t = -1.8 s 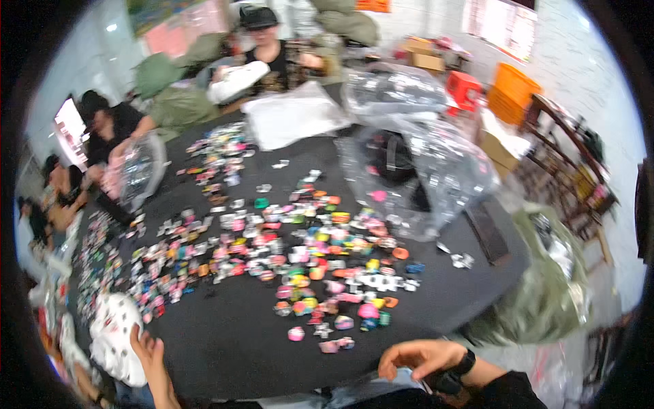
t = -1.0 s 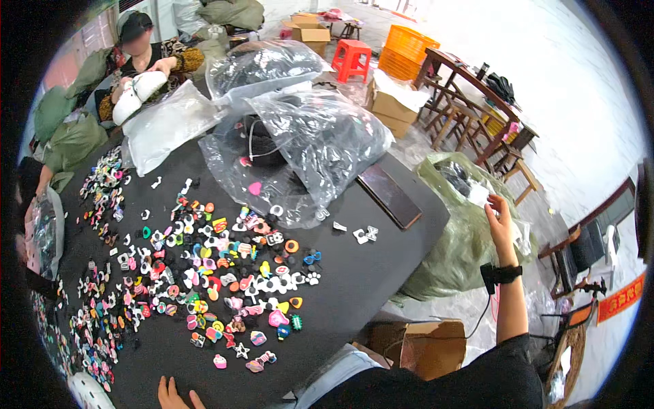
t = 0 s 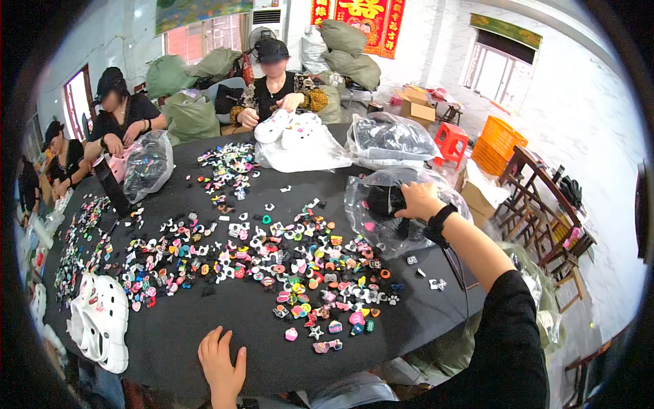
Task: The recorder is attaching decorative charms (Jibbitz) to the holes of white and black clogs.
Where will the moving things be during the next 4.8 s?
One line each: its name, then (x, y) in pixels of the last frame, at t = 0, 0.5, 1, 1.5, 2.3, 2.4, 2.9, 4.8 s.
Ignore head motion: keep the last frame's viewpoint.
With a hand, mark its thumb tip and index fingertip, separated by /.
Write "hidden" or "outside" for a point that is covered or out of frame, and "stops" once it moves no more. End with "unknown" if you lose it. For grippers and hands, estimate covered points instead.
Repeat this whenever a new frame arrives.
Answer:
clear plastic bag: (401, 213) (396, 212) (420, 187) (246, 298) (188, 379) (188, 383) outside (261, 406)
black clog with starfish charm: hidden hidden hidden (289, 378) outside outside outside (184, 342)
black clog with flower and dinosaur charms: hidden hidden hidden (269, 253) (224, 362) (236, 365) (273, 329) (232, 303)
thin plastic tie: hidden hidden hidden hidden hidden hidden (341, 385) (225, 328)
left hand: (242, 352)/(227, 336) (246, 349)/(230, 334) (251, 347)/(237, 332) (211, 344)/(239, 324) (161, 372)/(155, 353) (148, 383)/(141, 362) outside outside
right hand: (399, 215)/(408, 191) (401, 201)/(400, 188) (446, 150)/(442, 152) (366, 297)/(312, 271) outside outside (369, 377)/(347, 372) (349, 399)/(341, 386)

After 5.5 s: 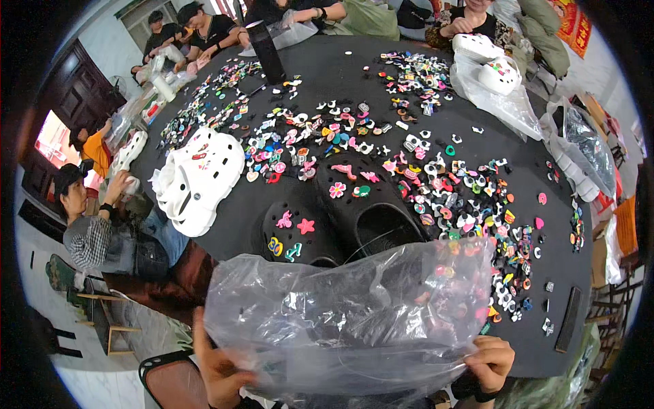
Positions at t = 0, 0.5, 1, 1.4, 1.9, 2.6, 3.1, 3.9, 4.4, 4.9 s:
clear plastic bag: (347, 322) (351, 350) (350, 387) (340, 395) outside (301, 402) (258, 366) (222, 375) (287, 308) (271, 300)
left hand: (250, 372)/(195, 311) (258, 376)/(256, 368) (241, 384)/(249, 385) (280, 381)/(295, 371) outside/(346, 407) outside/(276, 377) (258, 383)/(236, 334) (213, 377)/(216, 356) (294, 335)/(280, 273) (269, 311)/(237, 284)
right hand: (468, 368)/(469, 359) (449, 371)/(458, 357) (460, 385)/(458, 348) (379, 399)/(361, 393) outside/(317, 392) (301, 404)/(285, 361) (316, 398)/(297, 361) (408, 396)/(419, 385) (380, 341)/(359, 307) (315, 352)/(303, 331)

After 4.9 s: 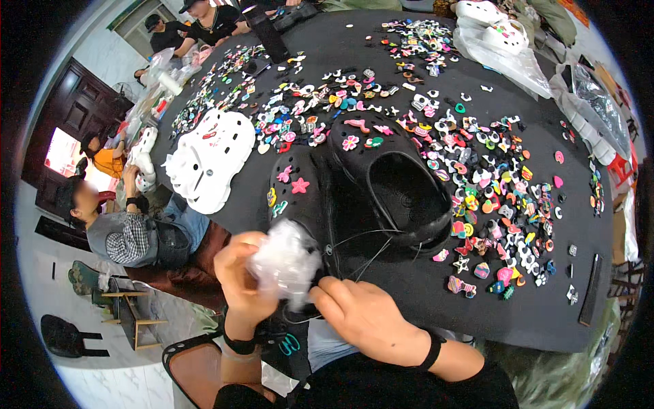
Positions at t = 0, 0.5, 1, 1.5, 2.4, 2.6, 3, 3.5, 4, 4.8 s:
clear plastic bag: (284, 264) (326, 260) (288, 233) stops
black clog with starfish charm: (301, 210) (303, 210) (304, 227) (309, 218) (285, 219) stops
black clog with flower and dinosaur charms: (391, 179) (391, 179) (391, 179) (383, 196) (361, 229) stops
thin plastic tie: (363, 237) (363, 237) (363, 237) (360, 221) (313, 239) (310, 252) (299, 267) (318, 269) (330, 265) (331, 280)
teal-handled scissors: (288, 342) (288, 342) (288, 342) (288, 342) (288, 342) (288, 342) (288, 342) (288, 342) (293, 337) (263, 299)
left hand: (282, 275)/(248, 245) (311, 260)/(305, 256) (272, 292)/(260, 244) (348, 305)/(264, 251) (253, 261)/(242, 238) (247, 256)/(245, 249) (288, 266)/(280, 242) (216, 285)/(215, 278) (300, 340)/(286, 341) (267, 321)/(234, 295)
right hand: (329, 316)/(316, 293) (351, 319)/(330, 287) (458, 274)/(468, 240) (397, 261)/(402, 229) (383, 258)/(389, 251) (376, 235)/(382, 232) (302, 332)/(306, 253) (407, 273)/(400, 276) (435, 282)/(430, 284) (408, 341)/(387, 327)

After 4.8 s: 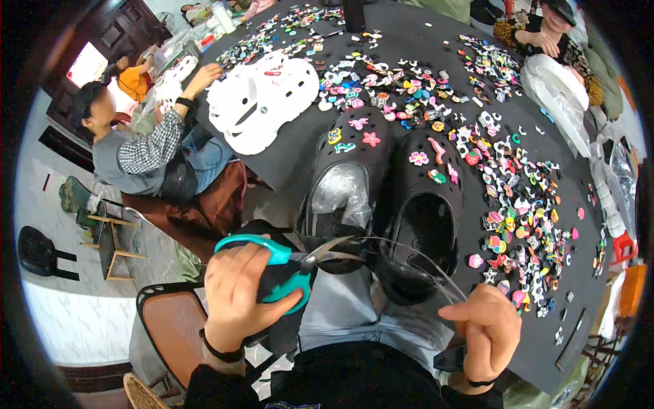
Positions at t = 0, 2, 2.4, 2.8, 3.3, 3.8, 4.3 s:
clear plastic bag: (341, 193) (341, 193) (341, 193) (341, 193) (333, 180) (325, 165) (372, 133)
black clog with starfish charm: (344, 184) (344, 184) (344, 184) (344, 184) (354, 159) (364, 149) (407, 174)
black clog with flower and dinosaur charms: (421, 215) (421, 215) (421, 215) (421, 215) (409, 210) (384, 222) (361, 234)
thin plastic tie: (414, 256) outside hidden hidden hidden hidden hidden
teal-handled scissors: (286, 262) hidden (272, 296) stops
left hand: (288, 287)/(270, 250) (263, 238)/(250, 230) (238, 217)/(229, 191) (351, 214)/(356, 190) (367, 227)/(346, 184) (338, 213)/(350, 189) (336, 175)/(357, 159)
right hand: (464, 331)/(447, 315) outside (473, 404)/(469, 387) (460, 327)/(470, 288) (400, 325)/(424, 273) (389, 350)/(395, 300) (465, 313)/(483, 277)

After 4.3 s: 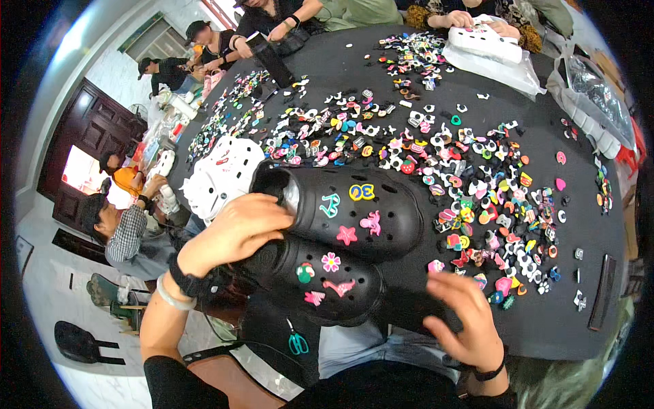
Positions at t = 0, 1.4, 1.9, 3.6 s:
clear plastic bag: (291, 194) (340, 175) stops
black clog with starfish charm: (342, 212) (366, 218) (360, 216) (356, 205)
black clog with flower and dinosaur charms: (317, 276) (302, 236) (302, 236) (305, 245)
left hand: (277, 237)/(286, 220) (291, 200)/(288, 197) (300, 220)/(286, 229) (301, 227)/(287, 242)
right hand: (425, 324)/(428, 288) (407, 302)/(426, 258) (398, 301)/(418, 244) (338, 336)/(337, 330)

